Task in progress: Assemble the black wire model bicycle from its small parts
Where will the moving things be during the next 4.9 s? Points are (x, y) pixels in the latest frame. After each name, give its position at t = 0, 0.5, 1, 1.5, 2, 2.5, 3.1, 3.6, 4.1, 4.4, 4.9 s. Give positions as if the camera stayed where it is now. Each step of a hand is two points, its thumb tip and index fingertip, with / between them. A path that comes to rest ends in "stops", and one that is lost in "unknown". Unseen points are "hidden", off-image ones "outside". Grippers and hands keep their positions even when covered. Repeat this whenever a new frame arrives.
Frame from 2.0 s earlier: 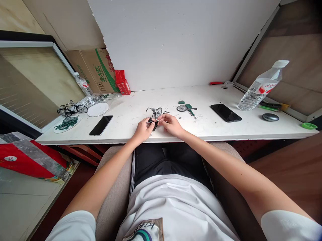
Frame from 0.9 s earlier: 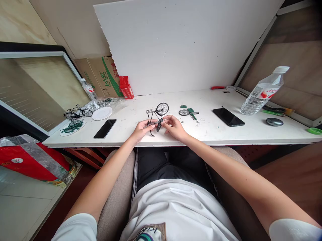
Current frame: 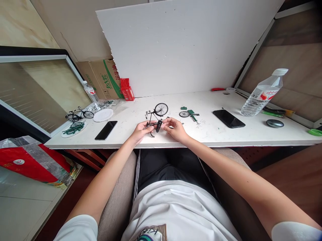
right hand: (161, 126)/(163, 123) (161, 124)/(164, 120) (165, 122)/(166, 119) (169, 126)/(169, 128) (161, 125)/(160, 125) stops

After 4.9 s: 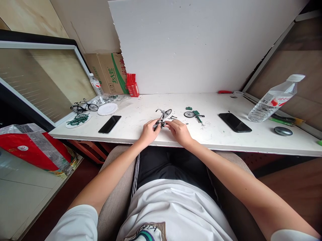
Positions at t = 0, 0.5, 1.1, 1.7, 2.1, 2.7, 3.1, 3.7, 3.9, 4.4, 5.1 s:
left hand: (161, 125)/(163, 119) (159, 124)/(162, 119) (159, 124)/(162, 119) (159, 124)/(162, 119) (159, 125)/(162, 119) (161, 126)/(163, 120) (157, 121)/(158, 119) (158, 119)/(157, 117) (160, 119)/(160, 118) stops
right hand: (167, 125)/(164, 123) (167, 125)/(163, 121) (166, 125)/(166, 125) (166, 127)/(168, 128) (166, 125)/(168, 129) (166, 126)/(165, 131) (168, 124)/(169, 128) (162, 131)/(165, 128) (161, 132)/(165, 130) (164, 129)/(164, 129) (165, 129)/(163, 129)

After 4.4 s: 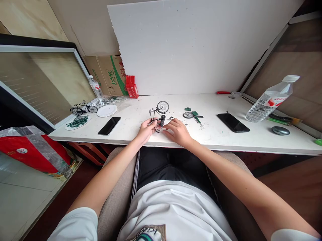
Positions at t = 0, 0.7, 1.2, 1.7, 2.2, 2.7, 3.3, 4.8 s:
left hand: (159, 121)/(158, 119) (159, 122)/(159, 120) (161, 124)/(161, 121) (161, 124)/(160, 122) (161, 126)/(160, 122) (162, 121)/(164, 123) (163, 123)/(164, 124) (167, 126)/(162, 120)
right hand: (163, 130)/(163, 130) (164, 130)/(162, 130) (170, 121)/(169, 121) (169, 121)/(168, 120) (168, 123)/(169, 121) (167, 124)/(167, 123) (166, 126)/(166, 123) (169, 125)/(169, 126)

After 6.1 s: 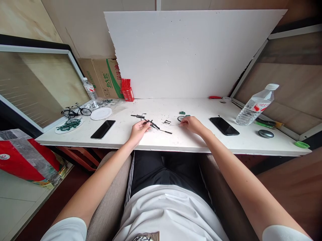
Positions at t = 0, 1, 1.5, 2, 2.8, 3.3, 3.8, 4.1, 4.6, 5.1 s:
small black spoked wheel: (181, 118) (186, 127) (186, 128) (186, 128) (186, 127) (184, 127) (184, 126) (183, 125) (183, 118) (170, 118)
right hand: (183, 124)/(181, 126) (187, 126)/(186, 126) (185, 127)/(186, 127) (186, 126)/(185, 127) (187, 128)/(185, 125) (183, 126)/(184, 123) (181, 126)/(184, 124) (180, 125)/(184, 122) (183, 117)/(180, 115) (169, 119)/(171, 118)

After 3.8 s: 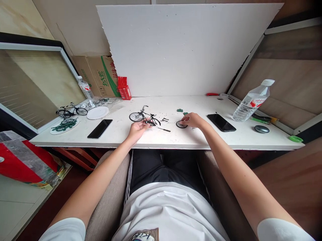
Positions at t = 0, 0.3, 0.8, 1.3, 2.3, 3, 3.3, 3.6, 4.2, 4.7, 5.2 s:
small black spoked wheel: (182, 124) (180, 123) (181, 116) (168, 116) (158, 120) (160, 122) (161, 123) (163, 121) (163, 122) (165, 117) (167, 119)
left hand: (152, 124)/(150, 119) (151, 124)/(149, 119) (150, 122)/(149, 119) (152, 120)/(150, 119) (157, 124)/(153, 118) (157, 125)/(155, 121) (157, 124)/(156, 124) (157, 123)/(155, 122) (157, 122)/(154, 123) stops
right hand: (179, 124)/(182, 122) (178, 122)/(181, 119) (181, 115)/(178, 112) (166, 116)/(169, 115) (165, 123)/(158, 124) (161, 127)/(155, 125) (161, 126)/(157, 125) (162, 123)/(159, 121) (161, 124)/(155, 120) (164, 118)/(163, 114) (166, 118)/(162, 116)

